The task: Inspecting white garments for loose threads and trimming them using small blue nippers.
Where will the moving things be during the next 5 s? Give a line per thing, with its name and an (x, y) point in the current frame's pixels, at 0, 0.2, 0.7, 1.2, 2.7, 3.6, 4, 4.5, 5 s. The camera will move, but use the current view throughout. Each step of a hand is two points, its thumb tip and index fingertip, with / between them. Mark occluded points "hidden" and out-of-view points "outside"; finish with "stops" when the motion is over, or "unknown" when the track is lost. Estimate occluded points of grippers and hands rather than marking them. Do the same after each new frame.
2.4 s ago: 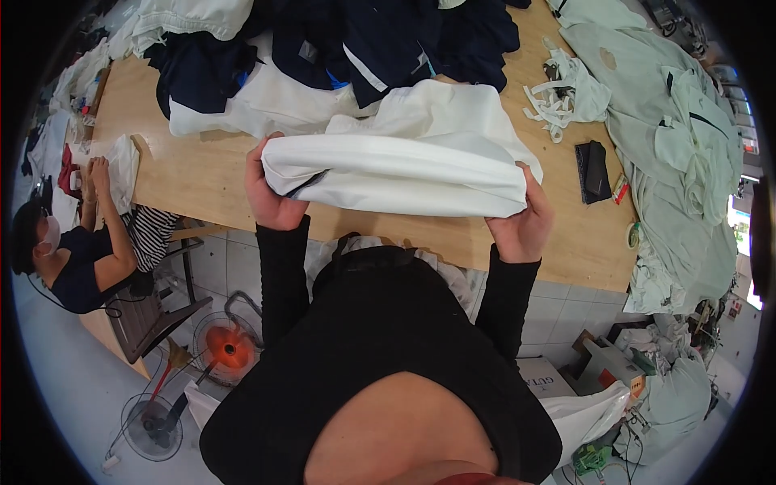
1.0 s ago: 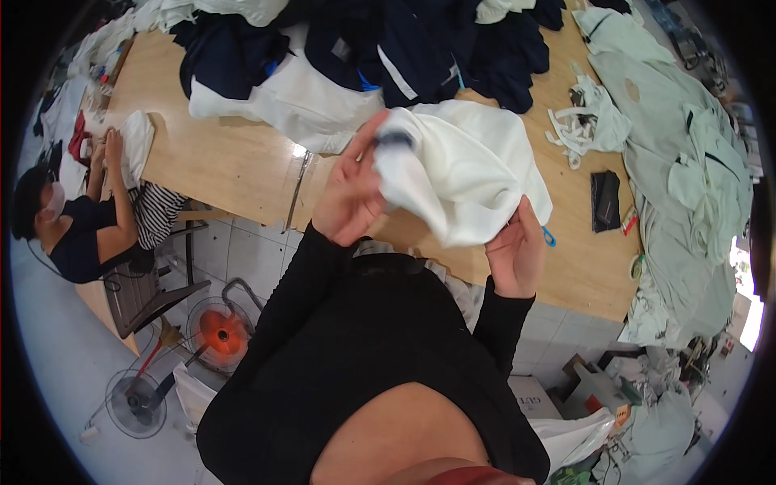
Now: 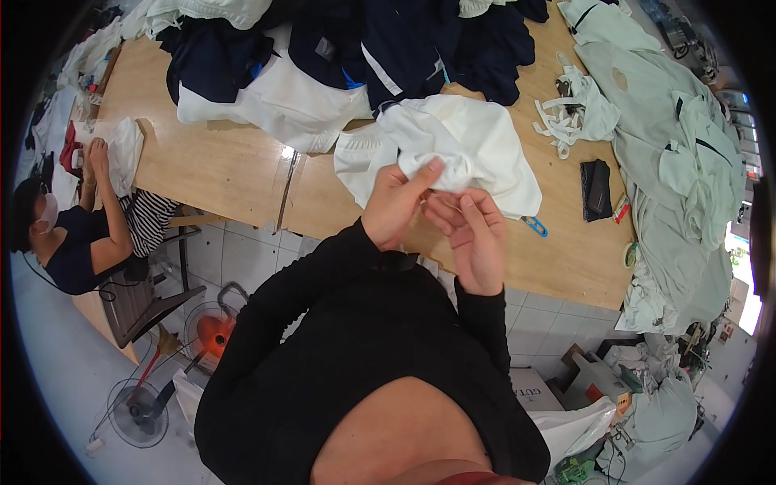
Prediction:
white shorts with navy trim: (443, 152) (437, 144) (434, 145) (434, 144) (429, 147) (424, 142) (437, 150) (442, 149) (446, 148)
small blue thread nippers: (535, 226) (524, 218) (553, 240) (490, 231) (450, 177) (495, 211) (514, 237) (477, 217) (472, 217)
left hand: (435, 165)/(453, 164) (403, 153)/(420, 136) (406, 167)/(413, 137) (431, 192)/(441, 170) (418, 162)/(424, 161) (433, 170)/(444, 160) (437, 183)/(448, 171) (438, 180)/(446, 172) (438, 193)/(446, 181)
right hand: (473, 198)/(462, 190) (539, 211)/(548, 202) (554, 246)/(552, 241) (456, 201)/(474, 169) (437, 157)/(439, 162) (476, 189)/(475, 192) (494, 212)/(490, 211) (463, 203)/(476, 203) (449, 204)/(467, 204)

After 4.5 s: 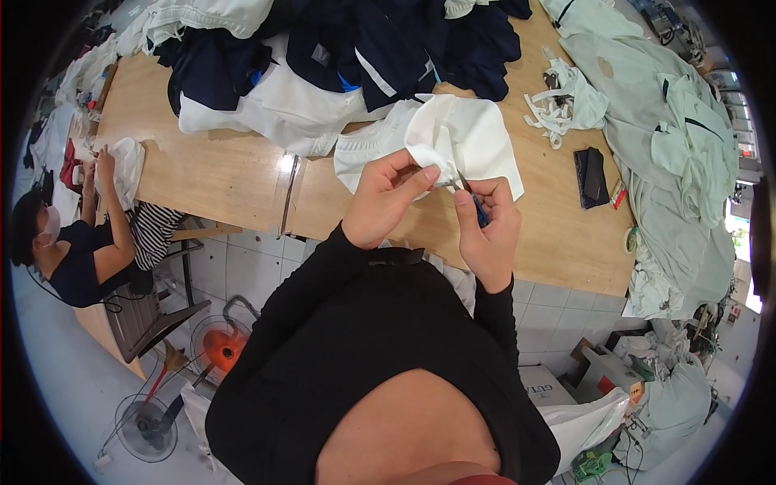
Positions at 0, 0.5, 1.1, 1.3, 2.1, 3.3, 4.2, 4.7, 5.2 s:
white shorts with navy trim: (436, 143) (440, 142) (438, 140) (440, 146) (424, 146) (395, 151) (413, 171) (408, 168) (415, 159)
small blue thread nippers: (474, 201) (468, 202) (474, 195) (559, 193) hidden hidden (563, 197) (528, 188) (515, 175)
left hand: (434, 170)/(441, 163) (435, 182)/(442, 172) (434, 185)/(440, 175) (418, 174)/(425, 161) (357, 173)/(350, 153) (376, 187)/(347, 170) (312, 142)/(320, 156) (321, 160)/(338, 152) (404, 204)/(418, 184)
right hand: (459, 191)/(473, 191) (447, 192)/(463, 193) (458, 173)/(462, 172) (531, 171)/(532, 175) (524, 216)/(535, 205) (418, 186)/(427, 184) (554, 188)/(548, 192) (516, 182)/(506, 180) (498, 165)/(486, 165)

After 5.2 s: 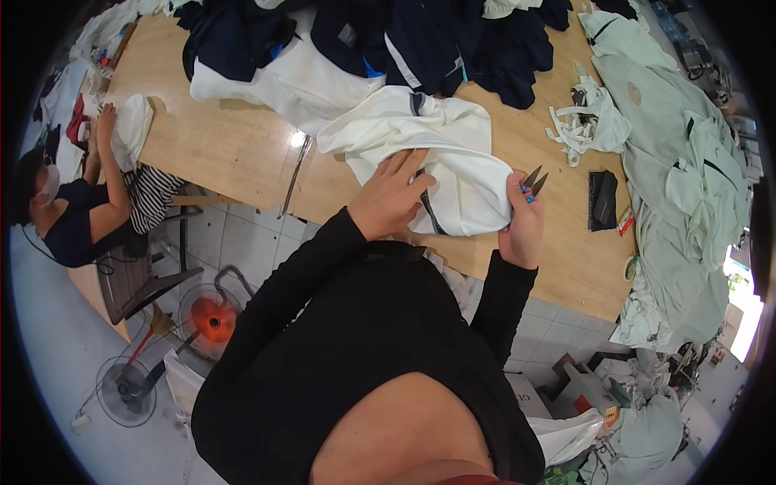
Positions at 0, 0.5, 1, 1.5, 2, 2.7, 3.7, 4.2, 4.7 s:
white shorts with navy trim: (430, 155) (419, 146) (419, 145) (415, 142) (430, 159) (426, 157) (439, 155) (424, 161) (434, 144)
small blue thread nippers: (531, 188) (479, 228) (487, 217) (460, 213) (485, 214) (517, 216) (559, 245) (562, 238) (501, 246)
left hand: (414, 200)/(431, 182) (414, 192)/(423, 178) (418, 186)/(421, 178) (402, 175)/(408, 166) (411, 167)/(411, 162) (447, 219)/(444, 215) (456, 175)/(471, 175) (387, 195)/(396, 187) (455, 206)/(469, 194)
right hand: (515, 175)/(503, 173) (457, 212)/(460, 202) (479, 197)/(474, 206) (446, 200)/(449, 200) (575, 226)/(592, 229) (506, 199)/(507, 192) (535, 209)/(542, 210) (548, 212)/(546, 214) (466, 203)/(482, 187)

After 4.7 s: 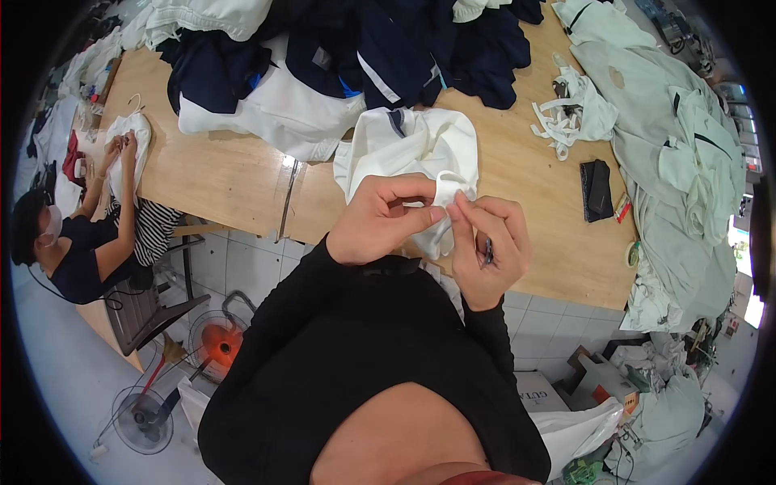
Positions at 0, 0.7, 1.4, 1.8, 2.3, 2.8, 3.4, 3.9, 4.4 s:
white shorts with navy trim: (415, 158) (416, 167) (412, 163) (412, 161) (414, 161) (414, 161) (374, 167) (456, 193) (421, 187)
small blue thread nippers: (487, 251) (533, 226) (473, 226) (476, 226) (476, 225) (474, 227) (529, 217) (541, 181) (541, 181)
left hand: (439, 217)/(452, 203) (424, 203)/(435, 187) (431, 215)/(443, 199) (430, 216)/(443, 199) (434, 220)/(445, 206) (434, 221)/(445, 210) (277, 197)/(280, 173) (398, 153)/(409, 140) (344, 180)/(341, 153)
right hand: (450, 213)/(462, 196) (509, 202)/(507, 207) (444, 220)/(470, 217) (447, 220)/(471, 216) (449, 220)/(473, 215) (447, 222)/(470, 217) (520, 215)/(529, 215) (520, 201)/(532, 180) (520, 205)/(525, 192)

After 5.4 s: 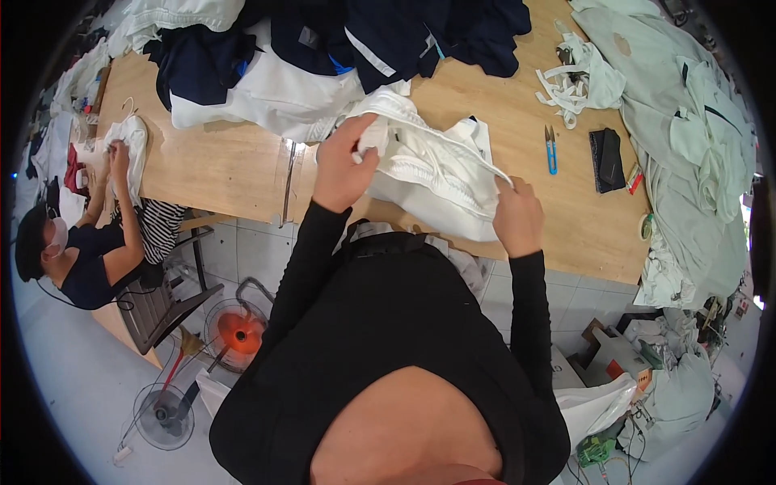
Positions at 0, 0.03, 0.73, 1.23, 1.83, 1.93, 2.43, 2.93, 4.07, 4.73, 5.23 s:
white shorts with navy trim: (424, 167) (425, 165) (409, 175) (402, 183) (406, 187) (405, 185) (416, 149) (423, 165) (406, 148) (421, 147) (423, 149)
small blue thread nippers: (550, 150) (550, 150) (550, 150) (550, 150) (550, 150) (550, 150) hidden hidden (548, 188) (539, 223) (528, 228)
left hand: (375, 157)/(382, 120) (372, 159)/(378, 120) (255, 162)/(275, 126) (252, 184)/(249, 158) (255, 184)/(250, 163) (256, 182)/(250, 162) (274, 134)/(274, 122) (332, 167)/(342, 156) (423, 198)/(427, 150) (430, 192)/(401, 128) (427, 203)/(411, 142)
right hand: (499, 198)/(496, 185) (502, 198)/(501, 184) (578, 194)/(570, 169) (591, 203)/(592, 181) (601, 207)/(599, 177) (599, 204)/(597, 174) (595, 184)/(586, 159) (528, 165)/(515, 161) (542, 190)/(549, 165) (510, 183)/(507, 192) (497, 179)/(506, 183)

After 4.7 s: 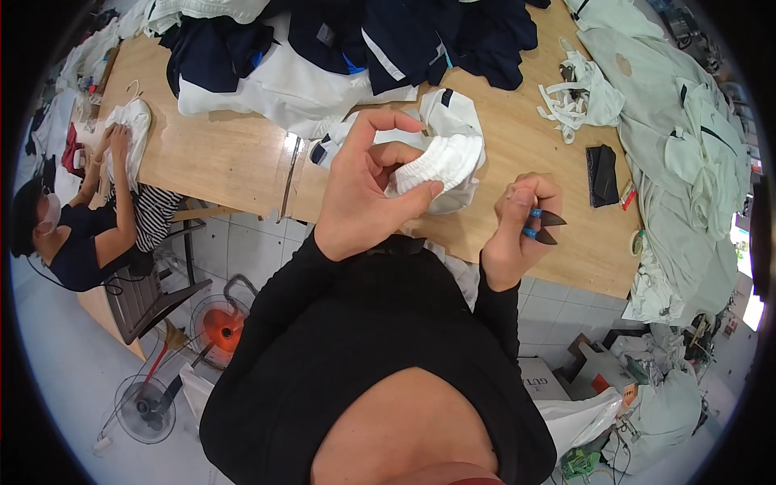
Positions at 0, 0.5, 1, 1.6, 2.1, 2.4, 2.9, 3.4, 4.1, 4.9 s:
white shorts with navy trim: (430, 148) (432, 151) (435, 155) (427, 172) (426, 174) (425, 173) (424, 173) (422, 173) (420, 168) (423, 167)
small blue thread nippers: (540, 224) (530, 227) (472, 231) (492, 222) (477, 224) (493, 217) (476, 225) (476, 223) (499, 212) (500, 236)
left hand: (438, 190)/(415, 128) (432, 202)/(422, 142) (432, 205)/(434, 147) (421, 216)/(438, 155) (421, 226)/(443, 164) (419, 223)/(436, 159) (423, 221)/(447, 162) (426, 218)/(449, 165) (421, 226)/(444, 166) (428, 221)/(443, 160)
right hand: (512, 188)/(509, 196) (500, 183)/(509, 187) (463, 195)/(468, 186) (467, 232)/(497, 210) (453, 238)/(490, 222) (467, 227)/(502, 215) (458, 240)/(494, 223) (455, 238)/(490, 219) (459, 202)/(459, 171) (475, 200)/(479, 199)

